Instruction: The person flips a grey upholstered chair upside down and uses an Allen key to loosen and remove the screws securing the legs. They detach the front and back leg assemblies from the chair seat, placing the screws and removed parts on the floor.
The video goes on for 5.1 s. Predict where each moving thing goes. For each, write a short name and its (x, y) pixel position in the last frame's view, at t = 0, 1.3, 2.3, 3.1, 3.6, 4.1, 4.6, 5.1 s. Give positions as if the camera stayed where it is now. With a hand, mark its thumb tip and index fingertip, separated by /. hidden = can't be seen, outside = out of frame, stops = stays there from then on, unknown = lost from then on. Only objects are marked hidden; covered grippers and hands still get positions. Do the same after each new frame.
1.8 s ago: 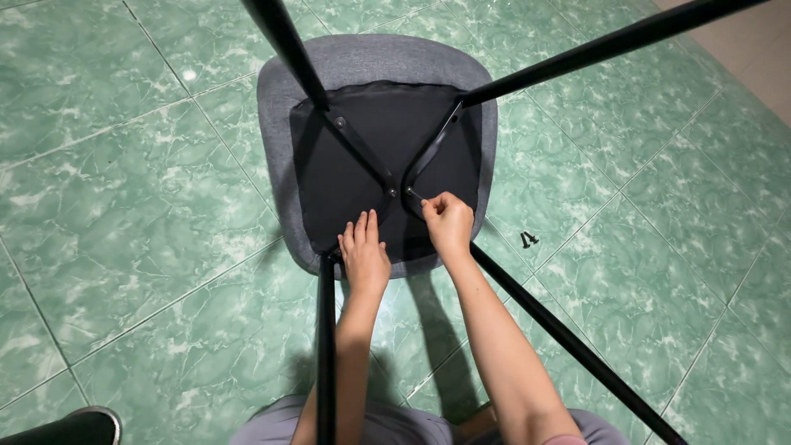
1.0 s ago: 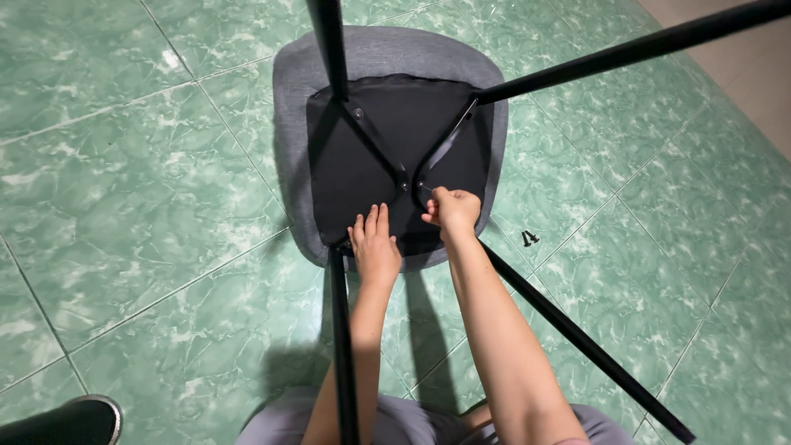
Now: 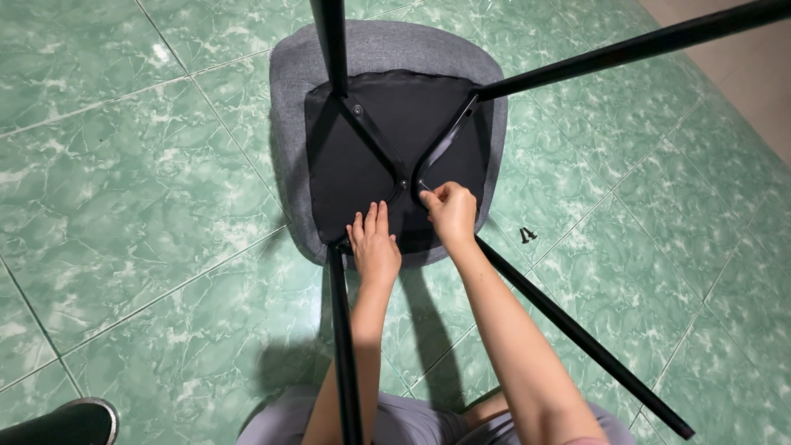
silver Allen key: (425, 188) (423, 187) hidden (441, 217) (424, 198) (423, 190) (425, 189) (414, 187)
left hand: (392, 238)/(382, 202) (407, 233)/(400, 203) (423, 205)/(428, 183) (439, 226)/(440, 221) (411, 197)/(417, 196) (410, 214)/(405, 190) (409, 219)/(406, 189) (410, 220)/(415, 189)
right hand: (425, 192)/(435, 202) (425, 188)/(418, 211) (437, 193)/(434, 218) (444, 214)/(436, 235) (436, 209)/(431, 201) (438, 204)/(430, 190) (437, 202)/(433, 190) (422, 210)/(416, 198)

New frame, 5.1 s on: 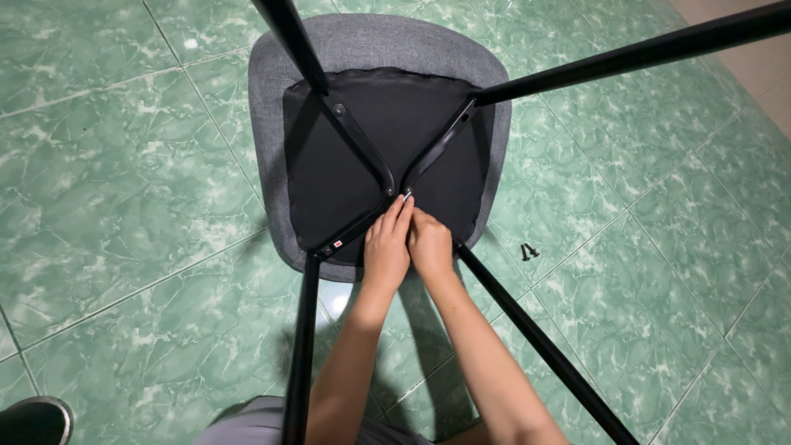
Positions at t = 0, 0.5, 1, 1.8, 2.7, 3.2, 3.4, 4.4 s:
silver Allen key: (409, 197) (417, 198) (415, 195) (437, 202) (397, 207) (416, 200) (431, 179) (420, 206)
left hand: (402, 230)/(408, 198) (410, 234)/(421, 199) (409, 243)/(422, 198) (408, 232)/(417, 195) (389, 212)/(388, 207) (410, 234)/(413, 224) (398, 225)/(399, 216) (410, 238)/(412, 224)
right hand: (416, 220)/(411, 208) (424, 214)/(420, 205) (437, 203)/(430, 196) (434, 198)/(428, 203) (409, 206)/(402, 195) (428, 207)/(425, 194) (420, 192)/(422, 183) (432, 213)/(432, 211)

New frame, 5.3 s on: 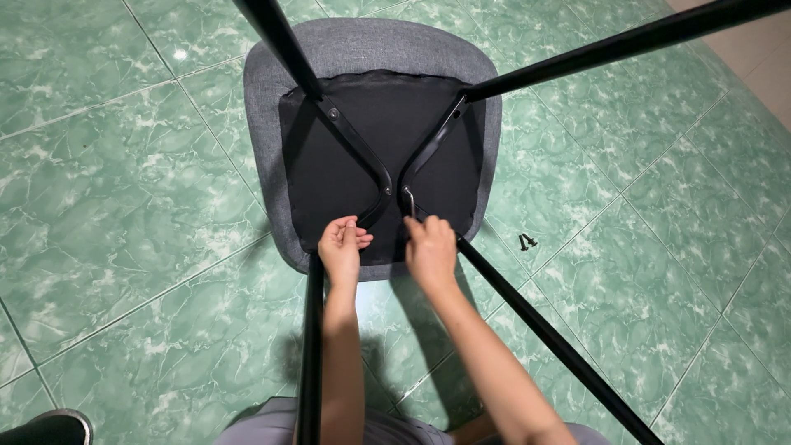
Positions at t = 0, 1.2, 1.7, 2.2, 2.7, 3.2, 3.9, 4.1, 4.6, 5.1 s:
silver Allen key: (412, 204) (407, 179) (416, 202) (401, 205) (413, 182) (415, 206) (415, 207) (424, 182) (395, 205) (410, 206)
left hand: (351, 221)/(356, 218) (365, 227)/(364, 214) stops
right hand: (414, 241)/(408, 217) (420, 198)/(412, 175) (429, 230)/(420, 209) (398, 235)/(380, 212) (425, 206)/(417, 173) (428, 247)/(418, 218) (427, 243)/(415, 217) (430, 212)/(427, 180) (418, 233)/(415, 221) (392, 215)/(392, 220)

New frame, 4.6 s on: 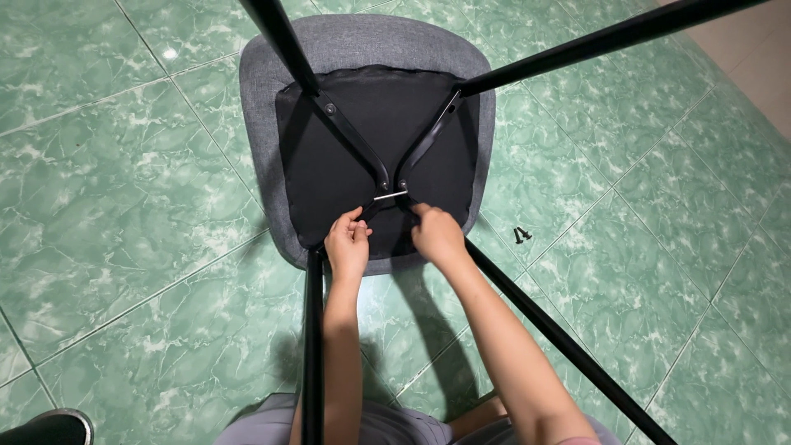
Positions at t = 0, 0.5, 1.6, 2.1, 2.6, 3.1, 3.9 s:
silver Allen key: (392, 195) (407, 196) (414, 192) (412, 200) (410, 208) (409, 215) hidden
black U-shaped metal leg frame: (400, 179) (400, 179) (400, 179) (400, 179) (400, 179) (400, 179) (420, 173)
small black screw: (402, 185) (405, 185) (405, 185) (405, 183) (404, 184) (410, 191) (445, 286)
left hand: (362, 222)/(361, 209) (363, 221)/(361, 208) (364, 221)/(362, 208) (365, 220)/(364, 208) (365, 220)/(364, 207) (365, 220)/(363, 207) (475, 237)/(479, 222)
right hand: (415, 223)/(412, 212) (389, 206)/(389, 211) (413, 197)/(417, 195) (404, 185)/(414, 190) (404, 187)/(413, 188) (416, 198)/(419, 195) (456, 284)/(448, 288)

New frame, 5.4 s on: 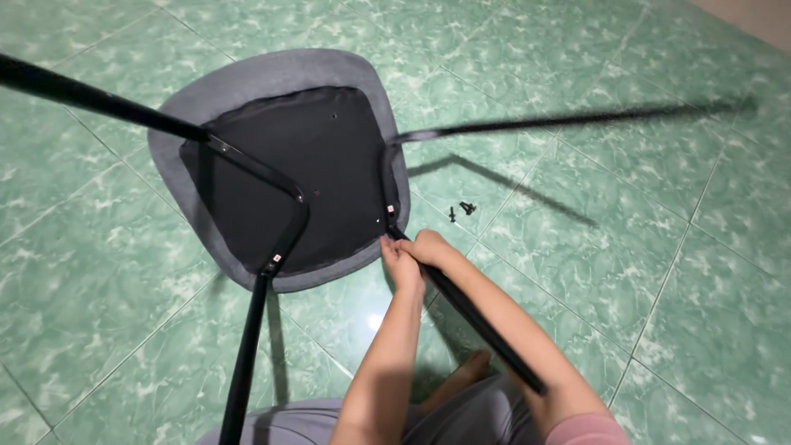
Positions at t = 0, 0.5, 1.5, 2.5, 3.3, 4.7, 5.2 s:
silver Allen key: hidden hidden hidden hidden hidden (337, 208) (361, 208)
black U-shaped metal leg frame: (391, 148) (432, 164) (491, 151) (508, 114) (510, 98) (521, 103) (521, 103)
left hand: (404, 246)/(386, 236) (392, 248)/(399, 243) (409, 204)/(410, 189) (419, 245)/(412, 221) (421, 232)/(416, 202) (299, 301)/(292, 293) (305, 300)/(300, 295)
right hand: (397, 246)/(419, 256) (388, 254)/(407, 254) (559, 270)/(572, 267) (567, 252)/(582, 256) (588, 236)/(592, 227) (351, 210)/(355, 212) (354, 213)/(357, 213)

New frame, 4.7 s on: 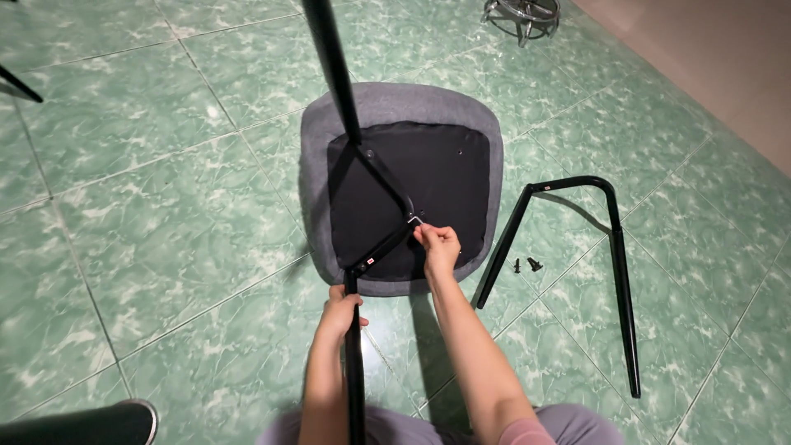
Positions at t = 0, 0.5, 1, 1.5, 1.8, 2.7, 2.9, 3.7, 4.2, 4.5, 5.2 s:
silver Allen key: (415, 221) (435, 227) (425, 220) (423, 221) (421, 220) (419, 219) (402, 196) (372, 162) (373, 161) (374, 160) hidden
left hand: (357, 298)/(346, 288) (364, 299)/(354, 292) (371, 303)/(357, 299) (370, 290)/(361, 289) (370, 290)/(361, 289) (371, 290)/(361, 288) (372, 289)/(363, 288) (376, 292)/(363, 291) (376, 292)/(365, 290) (377, 292)/(365, 290) (373, 283)/(359, 281)
right hand: (427, 226)/(431, 230) (429, 231)/(430, 230) (429, 224)/(426, 228) (424, 220)/(422, 226) (420, 221)/(419, 227) (417, 218)/(418, 226) (404, 200)/(406, 200) (372, 164)/(380, 169) (387, 167)/(377, 165) (379, 162)/(383, 164) (379, 166)/(385, 170)

